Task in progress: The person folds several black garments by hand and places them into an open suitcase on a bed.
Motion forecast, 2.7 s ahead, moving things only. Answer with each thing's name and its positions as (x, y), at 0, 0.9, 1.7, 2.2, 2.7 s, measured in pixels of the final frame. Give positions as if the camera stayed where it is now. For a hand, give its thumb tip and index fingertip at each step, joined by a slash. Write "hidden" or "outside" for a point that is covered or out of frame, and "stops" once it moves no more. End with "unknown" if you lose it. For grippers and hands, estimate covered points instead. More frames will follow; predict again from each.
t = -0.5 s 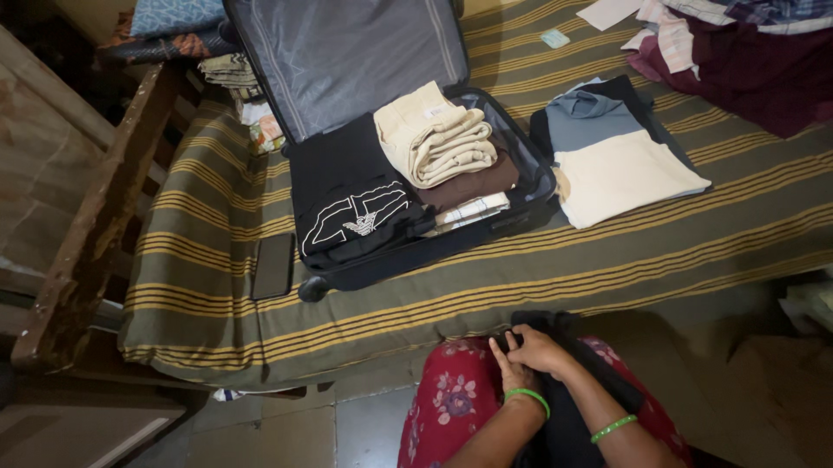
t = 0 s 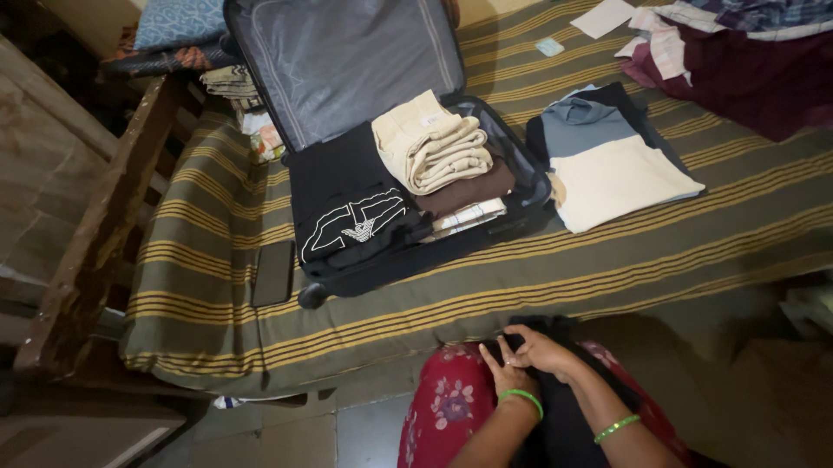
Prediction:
black garment with blue butterfly print: (570, 400) (531, 430) (517, 429) (539, 407) (543, 459)
left hand: (531, 389)/(522, 365) (498, 351)/(483, 328) (587, 445)/(563, 419) (408, 351)/(428, 361) (183, 421)/(210, 411)
right hand: (510, 360)/(507, 331) (565, 372)/(576, 338) (639, 436)/(612, 383) (649, 344)/(651, 307) (789, 358)/(795, 329)

